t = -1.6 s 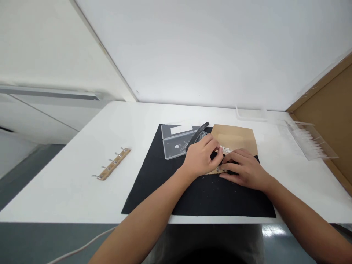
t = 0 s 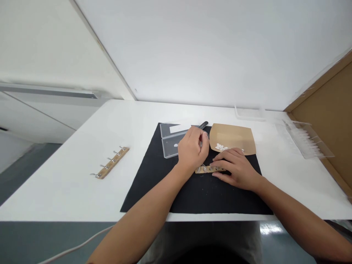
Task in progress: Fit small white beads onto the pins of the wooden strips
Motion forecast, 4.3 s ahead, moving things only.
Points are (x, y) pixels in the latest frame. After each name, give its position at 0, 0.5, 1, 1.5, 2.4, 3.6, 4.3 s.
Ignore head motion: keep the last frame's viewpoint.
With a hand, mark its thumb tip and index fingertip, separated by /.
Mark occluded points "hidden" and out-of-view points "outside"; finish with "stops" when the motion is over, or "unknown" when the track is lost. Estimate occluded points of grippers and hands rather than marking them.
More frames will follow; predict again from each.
right hand: (214, 173)/(212, 167) (207, 173)/(201, 167) (206, 173)/(203, 167) (203, 174)/(205, 166) (198, 174)/(203, 165) (220, 173)/(215, 160) (225, 173)/(218, 163)

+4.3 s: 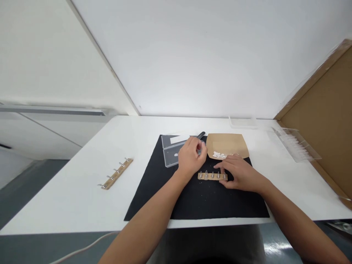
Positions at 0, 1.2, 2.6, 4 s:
wooden strip with metal pins: (212, 176) (225, 164) (228, 153) (228, 151)
left hand: (202, 144)/(200, 150) (205, 148)/(213, 151) (220, 157)/(220, 148) (217, 153)/(217, 146)
right hand: (222, 179)/(215, 169) (234, 167)/(229, 161) (238, 156)/(238, 149) (237, 154)/(236, 146)

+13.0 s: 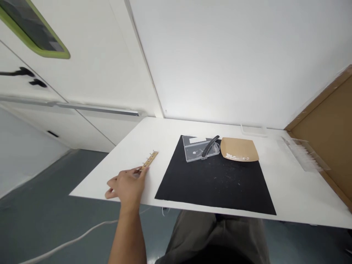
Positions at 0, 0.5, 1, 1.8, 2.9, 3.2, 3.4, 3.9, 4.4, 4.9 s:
wooden strip with metal pins: (149, 162) (164, 155) (224, 171) stops
left hand: (147, 165)/(143, 171) (164, 164)/(162, 164) (218, 175)/(218, 173) (217, 174)/(216, 167) stops

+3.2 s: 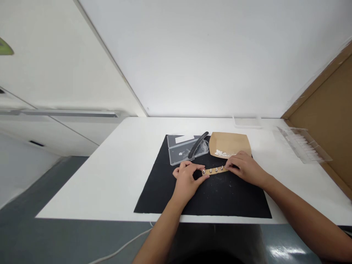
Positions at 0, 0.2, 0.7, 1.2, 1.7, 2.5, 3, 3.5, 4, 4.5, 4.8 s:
right hand: (227, 166)/(228, 169) (228, 166)/(227, 169) (222, 171)/(223, 164) (221, 168)/(219, 166) (221, 169)/(220, 167) (217, 170)/(217, 168) (218, 170)/(218, 170) (218, 170)/(216, 169) (217, 171)/(218, 169) (218, 170)/(217, 169) (218, 172)/(215, 167)

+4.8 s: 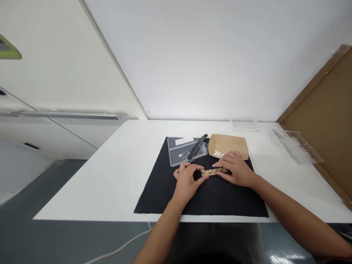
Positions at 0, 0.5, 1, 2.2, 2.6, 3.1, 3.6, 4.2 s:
left hand: (206, 176)/(203, 170) (209, 177)/(206, 168) (218, 150)/(216, 152) (219, 171)/(218, 172) (218, 169)/(219, 171) (218, 167)/(219, 171) (216, 166)/(218, 168) (215, 169)/(218, 169)
right hand: (217, 173)/(214, 167) (224, 161)/(224, 163) (230, 157)/(235, 161) (235, 152)/(239, 155) (240, 151)/(240, 152) (237, 154)/(238, 156) stops

